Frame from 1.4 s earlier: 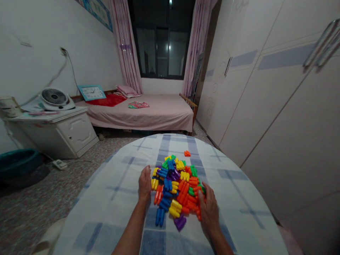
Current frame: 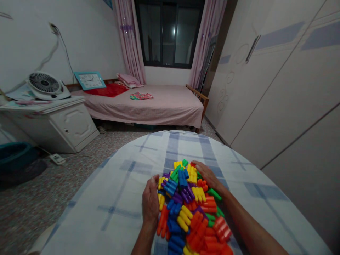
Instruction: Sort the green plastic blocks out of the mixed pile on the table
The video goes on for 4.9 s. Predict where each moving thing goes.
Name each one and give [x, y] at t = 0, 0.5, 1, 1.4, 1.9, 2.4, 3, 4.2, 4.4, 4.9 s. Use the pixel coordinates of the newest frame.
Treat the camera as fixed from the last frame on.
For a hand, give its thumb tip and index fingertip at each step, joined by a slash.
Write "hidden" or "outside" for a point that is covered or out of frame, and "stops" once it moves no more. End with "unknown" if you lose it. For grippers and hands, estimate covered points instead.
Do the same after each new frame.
pile of mixed plastic blocks: [189, 209] [190, 213] [188, 216] [185, 210] [187, 208] [186, 211] stops
green plastic block: hidden hidden hidden hidden hidden hidden [208, 185] [211, 183] [216, 180] [214, 181]
right hand: [198, 165]/[192, 163] [211, 181]/[204, 173] outside/[224, 215] [197, 254]/[206, 212] outside/[180, 224] [218, 181]/[214, 172] [203, 184]/[199, 179] [211, 183]/[208, 177] [217, 179]/[215, 174] [214, 181]/[214, 175]

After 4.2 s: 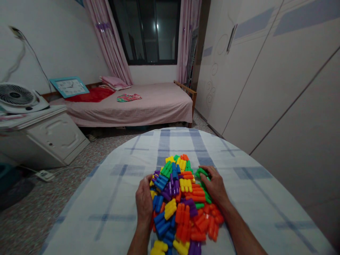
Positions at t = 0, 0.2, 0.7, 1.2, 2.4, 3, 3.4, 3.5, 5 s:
green plastic block: [202, 174] [207, 170] [205, 171] [211, 169] [203, 167] [198, 171] [214, 164] [218, 168] [222, 173]
green plastic block: hidden hidden hidden hidden hidden hidden [209, 180] [211, 181] [213, 164]
right hand: [202, 174]/[199, 168] [207, 169]/[206, 165] [205, 171]/[205, 166] [209, 172]/[210, 164] [203, 173]/[204, 164] [199, 175]/[197, 166] [212, 169]/[214, 160] [215, 169]/[218, 161] [210, 187]/[204, 180]

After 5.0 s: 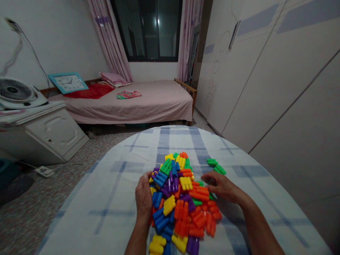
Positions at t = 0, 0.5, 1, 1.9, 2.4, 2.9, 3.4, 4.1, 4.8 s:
green plastic block: [200, 183] [200, 180] [206, 164] [204, 163] stops
green plastic block: [211, 196] [211, 196] [211, 196] [207, 187] [208, 172] [213, 170] [213, 170] hidden hidden
green plastic block: [188, 164] [188, 164] [188, 164] [188, 164] [188, 164] [188, 164] [188, 163] [198, 169] [225, 167]
right hand: [208, 184]/[202, 177] [203, 185]/[201, 181] [213, 167]/[212, 163] [211, 189]/[207, 183] [210, 168]/[209, 161] unknown

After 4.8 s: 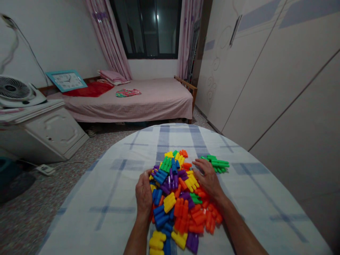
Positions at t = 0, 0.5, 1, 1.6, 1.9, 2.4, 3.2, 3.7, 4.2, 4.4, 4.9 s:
green plastic block: hidden hidden [194, 162] [213, 166] [220, 168] [220, 168] [220, 168] hidden hidden hidden hidden
green plastic block: hidden hidden hidden hidden hidden hidden hidden [215, 164] [216, 178] stops
left hand: [146, 172]/[154, 170] [146, 173]/[154, 171] [146, 172]/[154, 171] [146, 172]/[154, 170] [146, 172]/[154, 170] [147, 172]/[154, 170] [146, 172]/[154, 171] [146, 172]/[154, 171] [146, 172]/[154, 171] [146, 172]/[154, 172] [145, 173]/[152, 178]
right hand: [197, 168]/[194, 163] [192, 174]/[188, 169] [197, 169]/[194, 167] [213, 166]/[211, 162] [200, 171]/[195, 166] [191, 180]/[190, 177] [186, 183]/[186, 180] [210, 162]/[210, 157] [226, 162]/[226, 158] [229, 163]/[228, 159] [237, 164]/[235, 161]

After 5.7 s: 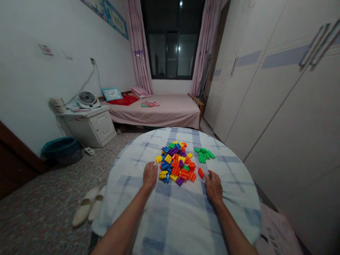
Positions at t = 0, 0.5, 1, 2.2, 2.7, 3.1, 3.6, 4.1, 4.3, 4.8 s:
green plastic block: [172, 145] [172, 145] [172, 145] [173, 145] [176, 145] [167, 145] [167, 144] [164, 142] stops
green plastic block: [179, 143] [179, 143] [179, 143] [179, 143] [179, 143] [179, 143] [179, 143] [177, 145] [177, 147] [198, 144]
left hand: [156, 165]/[157, 163] [151, 184]/[151, 178] [151, 185]/[150, 179] [174, 148]/[173, 146] [174, 149]/[176, 147] [165, 150]/[166, 146] [166, 148]/[165, 146] [154, 143]/[153, 144] [160, 144]/[160, 144] [156, 146]/[155, 148]
right hand: [207, 176]/[207, 171] [206, 181]/[207, 175] [207, 182]/[205, 178] unknown

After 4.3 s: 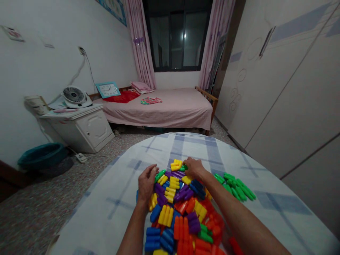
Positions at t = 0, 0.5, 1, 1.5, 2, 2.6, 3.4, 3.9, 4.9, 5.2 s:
green plastic block: [160, 175] [160, 175] [160, 175] [160, 175] [160, 175] [160, 175] [160, 175] [158, 178] [168, 184] [173, 186]
green plastic block: [183, 168] [220, 168] [229, 177] stops
left hand: [155, 168]/[156, 166] [150, 171]/[150, 170] [159, 167]/[159, 165] [157, 172]/[162, 171] [155, 175]/[159, 173] [154, 174]/[158, 173] [155, 174]/[159, 173] [162, 182]/[161, 175] [166, 185]/[166, 178] [167, 184]/[168, 178]
right hand: [187, 171]/[184, 167] [220, 171]/[221, 167] [231, 199]/[227, 188] [211, 197]/[209, 185] [190, 189]/[186, 184] [192, 194]/[186, 186] [213, 176]/[216, 176] [206, 181]/[205, 177] [181, 204]/[172, 187] [182, 199]/[173, 188]

